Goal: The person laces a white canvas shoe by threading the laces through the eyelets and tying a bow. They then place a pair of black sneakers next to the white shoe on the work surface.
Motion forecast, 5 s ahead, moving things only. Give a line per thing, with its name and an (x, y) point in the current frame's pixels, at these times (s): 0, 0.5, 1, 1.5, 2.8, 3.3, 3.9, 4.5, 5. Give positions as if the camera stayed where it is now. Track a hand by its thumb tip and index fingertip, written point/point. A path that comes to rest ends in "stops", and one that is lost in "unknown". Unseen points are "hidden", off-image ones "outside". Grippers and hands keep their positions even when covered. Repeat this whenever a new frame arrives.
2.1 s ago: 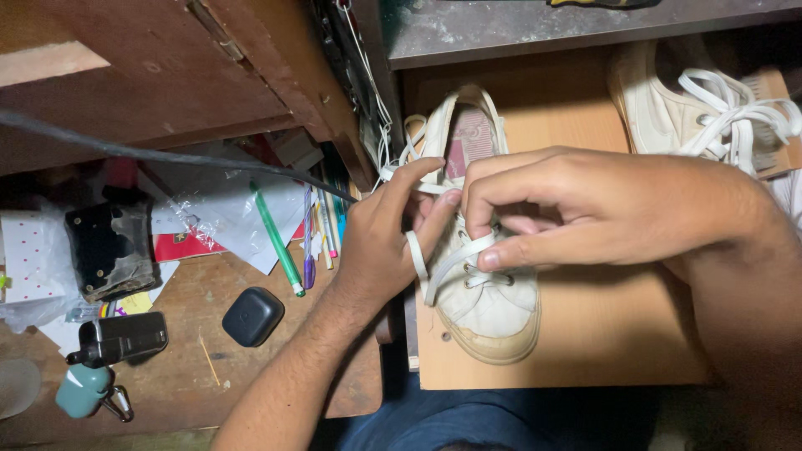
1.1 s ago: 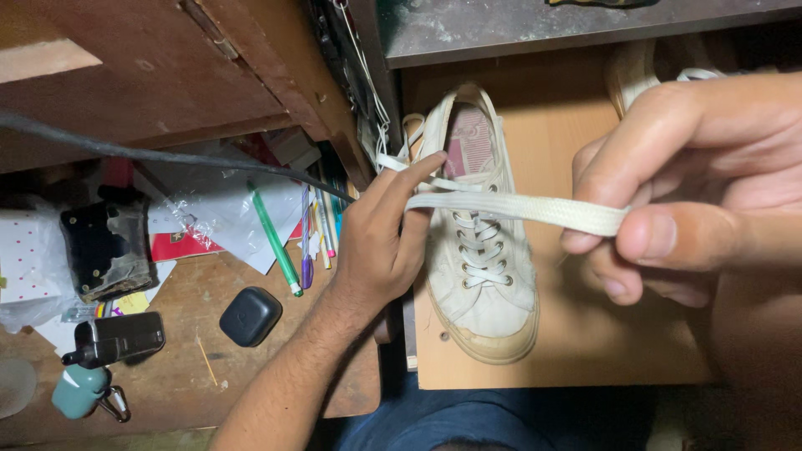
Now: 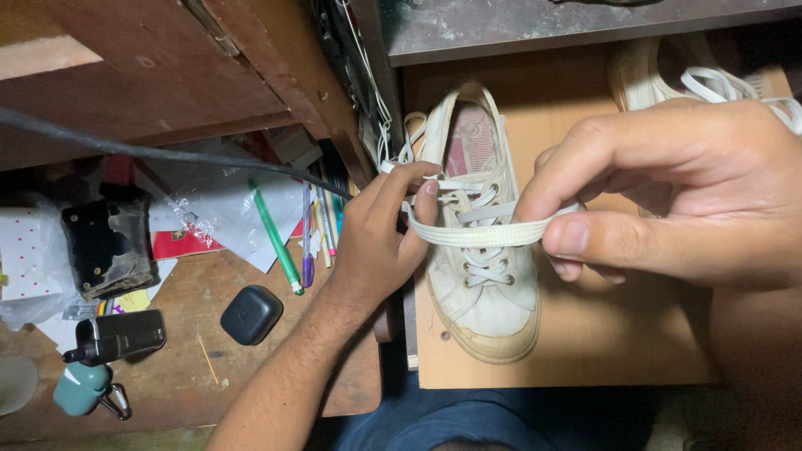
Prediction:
white shoelace: (479, 228) (476, 226) (476, 225) (477, 225) (475, 240) (474, 224) (474, 237) (474, 210) (473, 215)
left hand: (432, 188)/(435, 172) (433, 187)/(437, 177) (433, 187)/(435, 178) (437, 190)/(439, 183) (441, 200)/(452, 175) (449, 197)/(451, 173) stops
right hand: (567, 240)/(539, 229) (554, 237)/(524, 222) (554, 234)/(521, 221) (555, 233)/(519, 223) (478, 199)/(471, 181) (545, 154)/(551, 139) (471, 197)/(469, 180) (605, 134)/(614, 112) (492, 172)/(498, 147)

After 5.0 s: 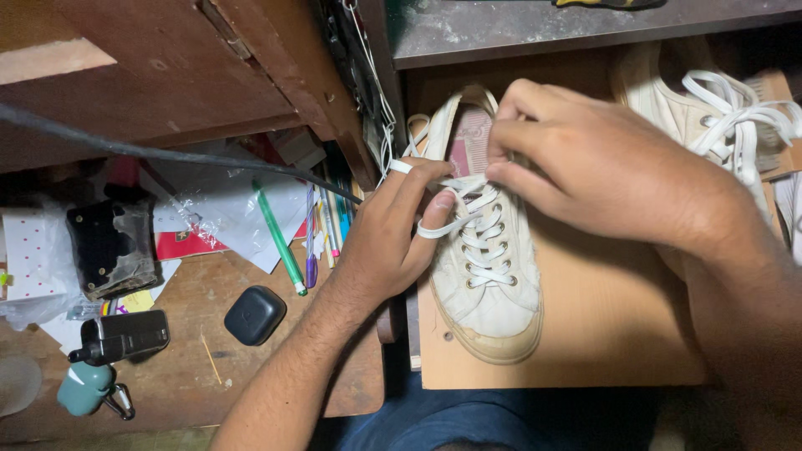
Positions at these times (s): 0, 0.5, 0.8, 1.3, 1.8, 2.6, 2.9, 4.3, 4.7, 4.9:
white shoelace: (474, 215) (479, 205) (479, 205) (479, 214) (483, 210) (488, 209) (488, 206) (489, 194) (485, 207) (492, 212)
left hand: (452, 198)/(449, 169) (444, 211)/(455, 176) (444, 208)/(461, 181) (442, 210)/(454, 186) (444, 189)/(452, 171) (441, 193)/(444, 174) (444, 195)/(446, 177) (434, 180)/(439, 165) (448, 200)/(454, 162) (456, 201)/(458, 176)
right hand: (492, 172)/(498, 147) (616, 111)/(637, 103) (633, 111)/(653, 104) (504, 209)/(474, 169) (512, 216)/(482, 170) (532, 208)/(494, 177) (526, 186)/(515, 189) (521, 175)/(502, 160) (535, 191)/(536, 163) (562, 168)/(556, 147)

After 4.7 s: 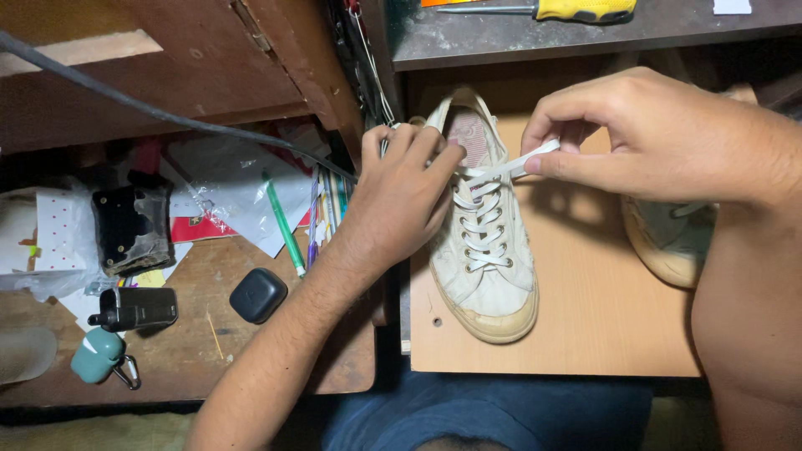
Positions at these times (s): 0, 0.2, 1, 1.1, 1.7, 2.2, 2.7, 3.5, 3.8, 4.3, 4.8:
white shoelace: (482, 193) (488, 193) (505, 172) (508, 171) (512, 164) (507, 162) (499, 155) (499, 145) (499, 146) (495, 153) (497, 166)
left hand: (449, 187)/(455, 152) (456, 183)/(458, 161) (458, 135)/(459, 106) (460, 131)/(457, 101) (519, 137)/(512, 115) (483, 163)/(473, 131) (495, 164)/(499, 141) (487, 141)/(488, 78) (489, 133)/(490, 78) (489, 128)/(483, 82) (495, 128)/(482, 96)
right hand: (527, 176)/(529, 154) (549, 150)/(544, 134) (645, 69)/(651, 45) (653, 68)/(657, 48) (614, 155)/(598, 133) (620, 114)/(604, 96) (582, 66)/(567, 31) (518, 121)/(513, 70) (505, 148)/(501, 96) (497, 151)/(524, 71) (494, 139)/(496, 108)

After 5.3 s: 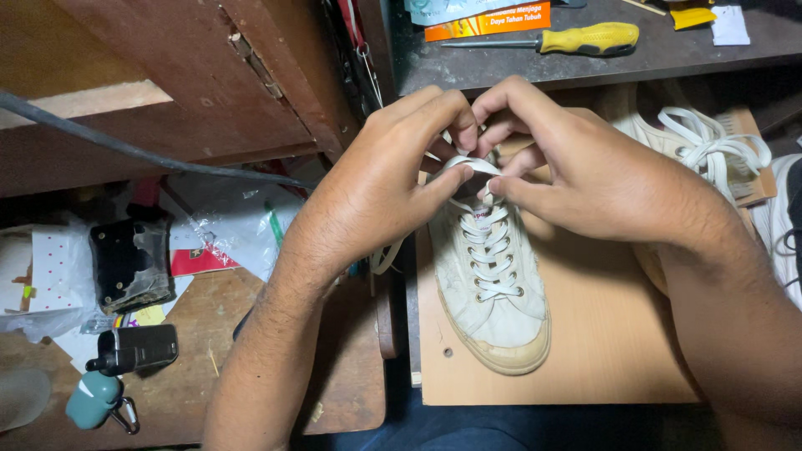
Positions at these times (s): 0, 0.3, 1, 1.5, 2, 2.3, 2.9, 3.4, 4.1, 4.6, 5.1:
white shoelace: (484, 207) (483, 211) (486, 213) (491, 205) (488, 209) (486, 210) (483, 215) stops
left hand: (470, 172)/(465, 137) (470, 172)/(465, 131) (464, 177)/(462, 144) (475, 213)/(468, 175) (465, 202)/(456, 172) (467, 215)/(455, 179) (442, 229)/(442, 194) (447, 214)/(442, 201) (455, 214)/(451, 202) (456, 213)/(443, 205) (435, 211)/(429, 206)
right hand: (493, 186)/(477, 130) (492, 201)/(480, 175) (525, 244)/(509, 228) (583, 198)/(571, 183) (596, 149)/(558, 118) (639, 198)/(607, 164) (570, 205)/(569, 152) (506, 211)/(512, 193) (498, 217)/(500, 199) (511, 216)/(519, 206) (531, 206)/(538, 202)

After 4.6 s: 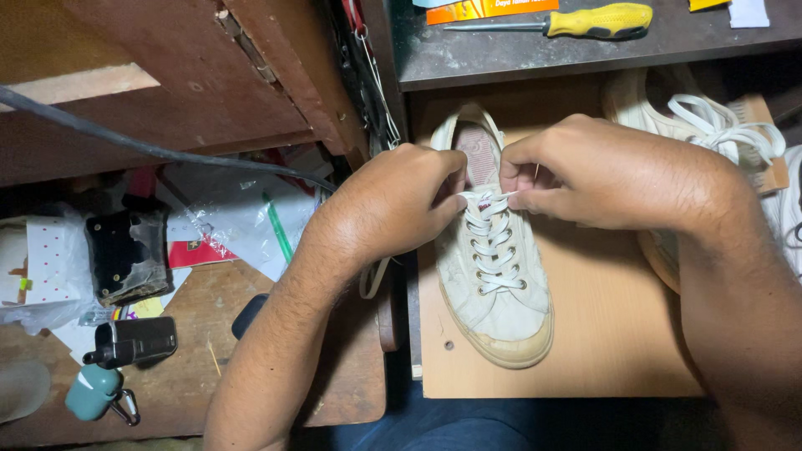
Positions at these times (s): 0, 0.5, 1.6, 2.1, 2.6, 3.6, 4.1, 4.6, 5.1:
left hand: (458, 202)/(446, 193) (437, 200)/(430, 194) (457, 193)/(472, 186) (457, 176)/(471, 166) (460, 202)/(463, 188) (469, 217)/(465, 187) (471, 221)/(471, 204) (455, 209)/(456, 194) (452, 201)/(451, 186)
right hand: (516, 206)/(525, 195) (537, 195)/(545, 191) (523, 187)/(497, 187) (511, 179)/(506, 173) (499, 203)/(494, 186) (493, 217)/(487, 197) (493, 207)/(487, 191) (482, 224)/(480, 212) (493, 231)/(494, 213)

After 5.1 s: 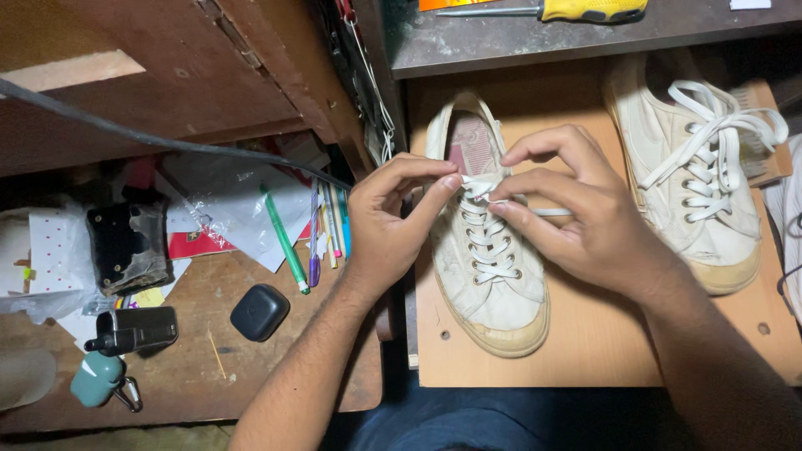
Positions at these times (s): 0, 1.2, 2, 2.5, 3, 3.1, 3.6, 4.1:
left hand: (454, 188)/(453, 172) (423, 182)/(417, 172) (467, 201)/(448, 185) (455, 186)/(451, 176) (450, 187)/(452, 168) (452, 183)/(450, 165) (453, 174)/(444, 151) (459, 175)/(449, 146)
right hand: (496, 218)/(497, 200) (536, 227)/(538, 214) (511, 207)/(512, 191) (525, 200)/(514, 180) (512, 186)/(504, 162) (509, 181)/(502, 153) (500, 168)/(500, 142) (496, 176)/(500, 148)

